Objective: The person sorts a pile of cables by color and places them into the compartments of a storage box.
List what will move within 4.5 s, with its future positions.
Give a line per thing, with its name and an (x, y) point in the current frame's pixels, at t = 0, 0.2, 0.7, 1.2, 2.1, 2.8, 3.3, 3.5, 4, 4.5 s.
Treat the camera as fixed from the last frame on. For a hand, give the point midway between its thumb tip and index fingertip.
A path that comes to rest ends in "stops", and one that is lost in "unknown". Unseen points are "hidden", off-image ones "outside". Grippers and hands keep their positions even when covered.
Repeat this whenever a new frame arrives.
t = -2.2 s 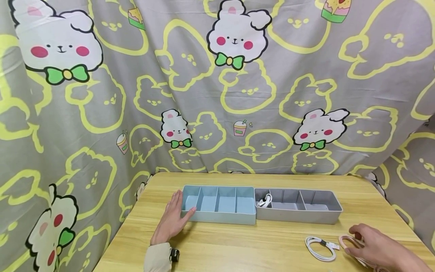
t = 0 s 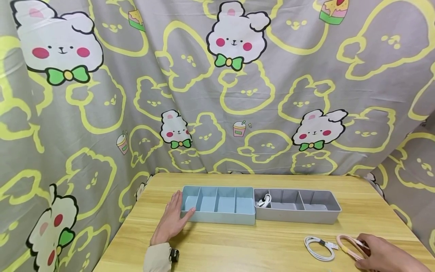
coiled pink cable with yellow tie: (353, 248) (352, 247) (351, 246) (350, 246) (351, 243) (349, 238) (343, 231) (341, 229) (335, 224) (329, 222)
right hand: (358, 260) (357, 259) (358, 258) (350, 253) (352, 250) (349, 244) (344, 237) (343, 235) (338, 232) (330, 227)

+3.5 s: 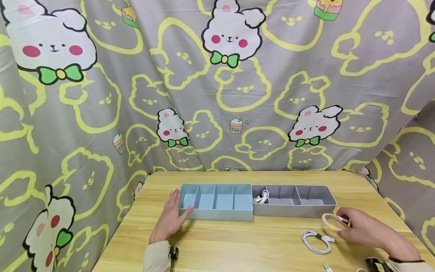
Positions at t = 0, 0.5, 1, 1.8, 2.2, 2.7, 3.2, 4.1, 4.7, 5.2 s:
coiled pink cable with yellow tie: (336, 223) (331, 218) (325, 216) (315, 208) (311, 205) (306, 202) (301, 199) (287, 193) (279, 191) (272, 190)
right hand: (338, 228) (334, 225) (326, 222) (315, 214) (312, 213) (306, 209) (301, 205) (288, 199) (280, 197) (273, 195)

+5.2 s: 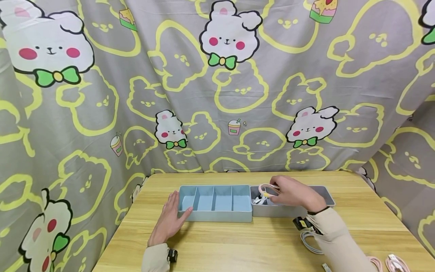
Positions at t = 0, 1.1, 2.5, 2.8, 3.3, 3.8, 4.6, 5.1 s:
coiled pink cable with yellow tie: (271, 191) (252, 190) (244, 193) (240, 203) stops
right hand: (271, 196) (254, 196) (245, 199) (244, 201) (244, 198) (248, 199) (261, 198) (271, 198)

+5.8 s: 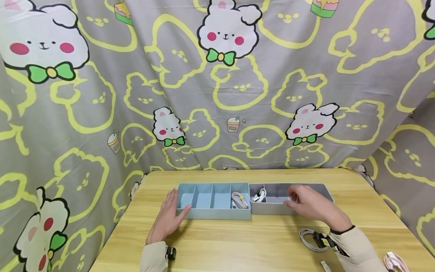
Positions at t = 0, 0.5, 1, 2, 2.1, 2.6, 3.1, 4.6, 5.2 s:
right hand: (286, 203) (293, 209) (301, 219) (307, 235) (308, 236) (310, 243) (311, 245) (316, 244) (317, 238)

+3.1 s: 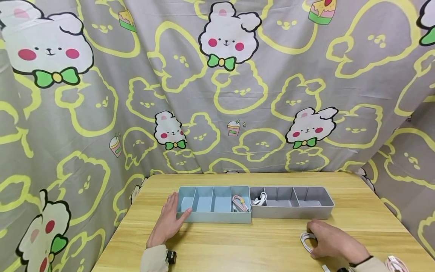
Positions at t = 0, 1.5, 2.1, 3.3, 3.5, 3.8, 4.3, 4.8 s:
coiled white cable with black tie: (311, 243) (313, 241) (316, 238) (324, 229) (325, 227) (327, 223) (329, 220) (331, 217)
right hand: (312, 248) (317, 247) (317, 241) (326, 233) (327, 231) (329, 230) (331, 222) (333, 222)

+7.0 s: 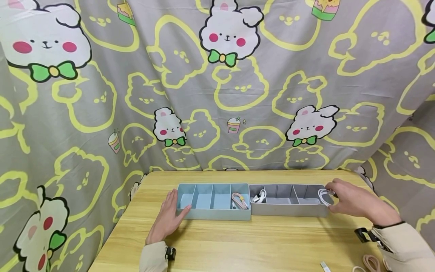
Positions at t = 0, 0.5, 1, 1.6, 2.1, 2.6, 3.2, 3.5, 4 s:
coiled white cable with black tie: (328, 197) (325, 194) (322, 192) (319, 191) (317, 193) stops
right hand: (331, 201) (328, 197) (325, 195) (321, 195) (319, 196) stops

